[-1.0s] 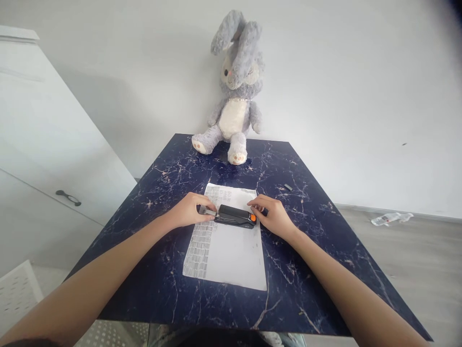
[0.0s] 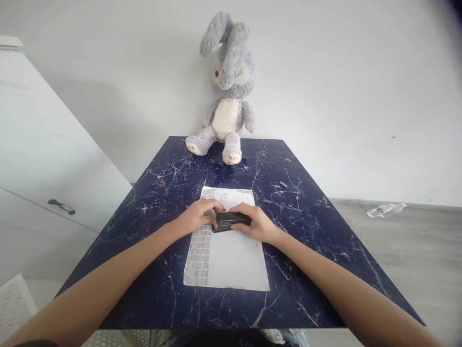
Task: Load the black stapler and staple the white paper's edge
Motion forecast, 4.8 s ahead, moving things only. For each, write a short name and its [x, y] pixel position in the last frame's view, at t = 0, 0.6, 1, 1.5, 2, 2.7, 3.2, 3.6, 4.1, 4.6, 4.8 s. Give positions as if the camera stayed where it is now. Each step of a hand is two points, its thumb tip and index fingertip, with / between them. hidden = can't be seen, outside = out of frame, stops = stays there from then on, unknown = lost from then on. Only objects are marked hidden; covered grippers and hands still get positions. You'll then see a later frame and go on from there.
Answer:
black stapler with orange button: [232, 221] [243, 206] [269, 193] [259, 202] [258, 204] [257, 208] [260, 212] [260, 212] [260, 212] [257, 213] [255, 212]
white paper with pencil drawing: [227, 237] [228, 239] [221, 251] [217, 255] [216, 257] [216, 264] [219, 266] [221, 268] [221, 271] [221, 273] [219, 275]
left hand: [220, 218]/[220, 215] [210, 213]/[210, 206] [207, 218]/[221, 204] [201, 215]/[219, 203] [216, 219]/[227, 209] [230, 232]/[245, 215] [236, 234]/[246, 214] [237, 236]/[247, 214] unknown
right hand: [233, 226]/[229, 215] [245, 211]/[246, 202] [268, 196]/[266, 187] [258, 206]/[253, 198] [255, 206]/[250, 200] [257, 197]/[254, 206] [258, 198]/[254, 205] [256, 199]/[252, 205] [255, 198]/[252, 205] [249, 203]/[252, 211] [250, 200]/[253, 209]

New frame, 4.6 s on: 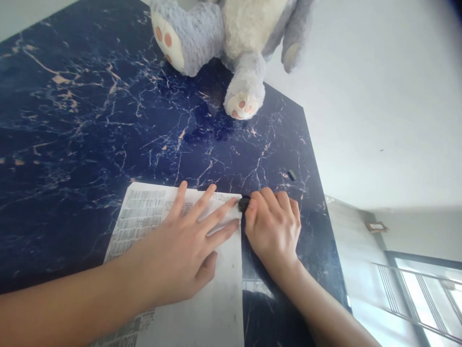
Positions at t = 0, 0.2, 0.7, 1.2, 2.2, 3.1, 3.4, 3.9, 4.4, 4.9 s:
black stapler with orange button: [247, 204] [244, 203] [262, 194] [200, 214] [284, 218] [284, 218] [149, 163] [224, 182] [220, 193] [222, 196]
white paper with pencil drawing: [178, 285] [175, 285] [172, 272] [178, 264] [264, 246] [264, 246] [121, 221] [204, 243] [205, 268] [214, 308]
left hand: [221, 254]/[248, 226] [220, 253]/[246, 225] [218, 249]/[238, 226] [127, 129]/[153, 142] [82, 93]/[99, 107] outside outside [194, 189]/[204, 177] [190, 183]/[203, 170] [177, 150]/[196, 166]
right hand: [253, 202]/[251, 213] [258, 199]/[254, 211] [273, 204]/[273, 194] [221, 246]/[220, 243] [273, 186]/[276, 166] [116, 111]/[100, 98] [143, 209]/[117, 159] [248, 219]/[240, 190] [242, 242]/[232, 206] [276, 242]/[240, 202]

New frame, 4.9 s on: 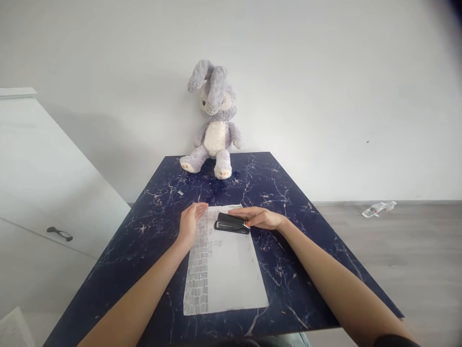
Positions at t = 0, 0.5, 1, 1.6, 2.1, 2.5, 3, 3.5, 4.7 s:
black stapler with orange button: [232, 224] [227, 218] [234, 213] [225, 221] [231, 226] stops
small strip of staples: [180, 193] [180, 193] [180, 193] [181, 194] [181, 194] [181, 194] [181, 197] [199, 207] [204, 206]
left hand: [197, 201]/[207, 206] [196, 203]/[205, 204] [186, 205]/[187, 198] [221, 235]/[226, 232] [187, 201]/[188, 198] [186, 204]/[184, 197] [181, 204]/[184, 196] [196, 205]/[199, 205] [203, 207]/[206, 209]
right hand: [249, 226]/[228, 214] [235, 222]/[221, 215] [239, 221]/[231, 212] [229, 243]/[222, 235] [264, 194]/[266, 197] [279, 190]/[276, 191] [274, 193]/[272, 194] [251, 203]/[248, 205] [247, 210]/[244, 212]

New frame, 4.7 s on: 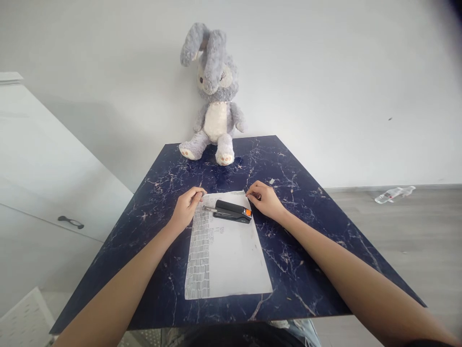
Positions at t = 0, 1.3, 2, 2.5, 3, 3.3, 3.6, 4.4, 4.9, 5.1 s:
black stapler with orange button: [232, 212] [232, 212] [232, 212] [232, 212] [232, 212] [232, 212] [232, 212] [230, 216] [248, 192] [263, 185]
left hand: [202, 194]/[205, 195] [214, 211]/[213, 209] [213, 211]/[213, 209] [213, 211]/[212, 208] [212, 211]/[211, 208] [210, 212]/[211, 207] [208, 212]/[209, 207] [220, 215]/[219, 213] [219, 209]/[220, 199] [219, 219]/[223, 201]
right hand: [250, 195]/[247, 198] [250, 196]/[247, 199] [249, 196]/[247, 199] [249, 196]/[247, 199] [249, 197]/[247, 199] [249, 197]/[247, 200] [249, 196]/[247, 199] [226, 222]/[227, 215] [243, 193]/[247, 188] [260, 185]/[260, 181]

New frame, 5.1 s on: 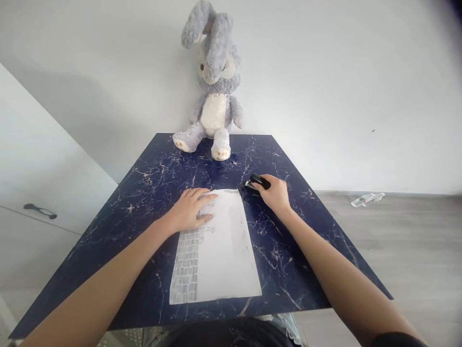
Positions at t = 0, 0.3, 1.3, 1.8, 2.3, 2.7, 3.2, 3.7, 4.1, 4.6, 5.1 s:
black stapler with orange button: [258, 183] [250, 187] [244, 195] [245, 196] [249, 197] [248, 198] [249, 198] [249, 198] [249, 199] [250, 201] [247, 203]
white paper with pencil drawing: [214, 243] [211, 261] [207, 265] [206, 266] [204, 267] [199, 267] [200, 266] [200, 264] stops
left hand: [212, 215]/[218, 197] [214, 218]/[223, 203] [212, 218]/[229, 211] [213, 219]/[227, 211] [210, 217]/[221, 208] [207, 207]/[216, 203] [204, 204]/[212, 203] [205, 204]/[212, 201] [219, 222]/[237, 212] [223, 225]/[241, 214] [227, 227]/[243, 214]
right hand: [255, 182]/[256, 179] [248, 189]/[247, 183] [240, 196]/[236, 189] [242, 197]/[236, 192] [245, 197]/[238, 193] [245, 199]/[238, 193] [244, 198]/[238, 192] [245, 197]/[238, 190] [245, 199]/[239, 194] [246, 202]/[240, 198] [240, 203]/[240, 203]

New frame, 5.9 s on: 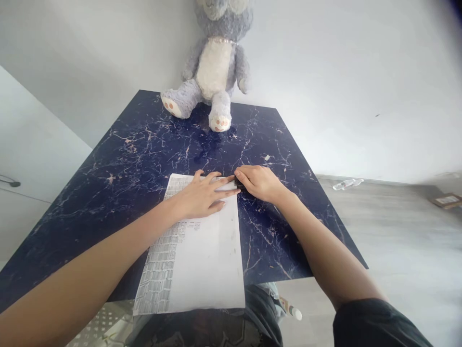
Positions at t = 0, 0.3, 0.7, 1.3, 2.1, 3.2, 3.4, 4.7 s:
black stapler with orange button: [242, 184] [241, 184] [237, 186] [251, 177] [222, 196] [277, 195] stops
white paper with pencil drawing: [196, 238] [196, 239] [195, 240] [194, 240] [216, 232] [263, 219] stops
small strip of staples: [267, 158] [267, 158] [267, 158] [267, 158] [267, 158] [267, 157] [257, 155] [147, 142]
left hand: [225, 203]/[240, 195] [225, 203]/[239, 194] [224, 203]/[237, 194] [225, 202]/[236, 188] [191, 156]/[195, 161] [202, 164]/[207, 169] [197, 160]/[203, 166] unknown
right hand: [237, 172]/[240, 182] [235, 174]/[239, 182] [232, 177]/[237, 180] [253, 185]/[252, 176] [230, 204]/[229, 198] [269, 172]/[265, 160] [252, 173]/[252, 157] [201, 176]/[183, 173]

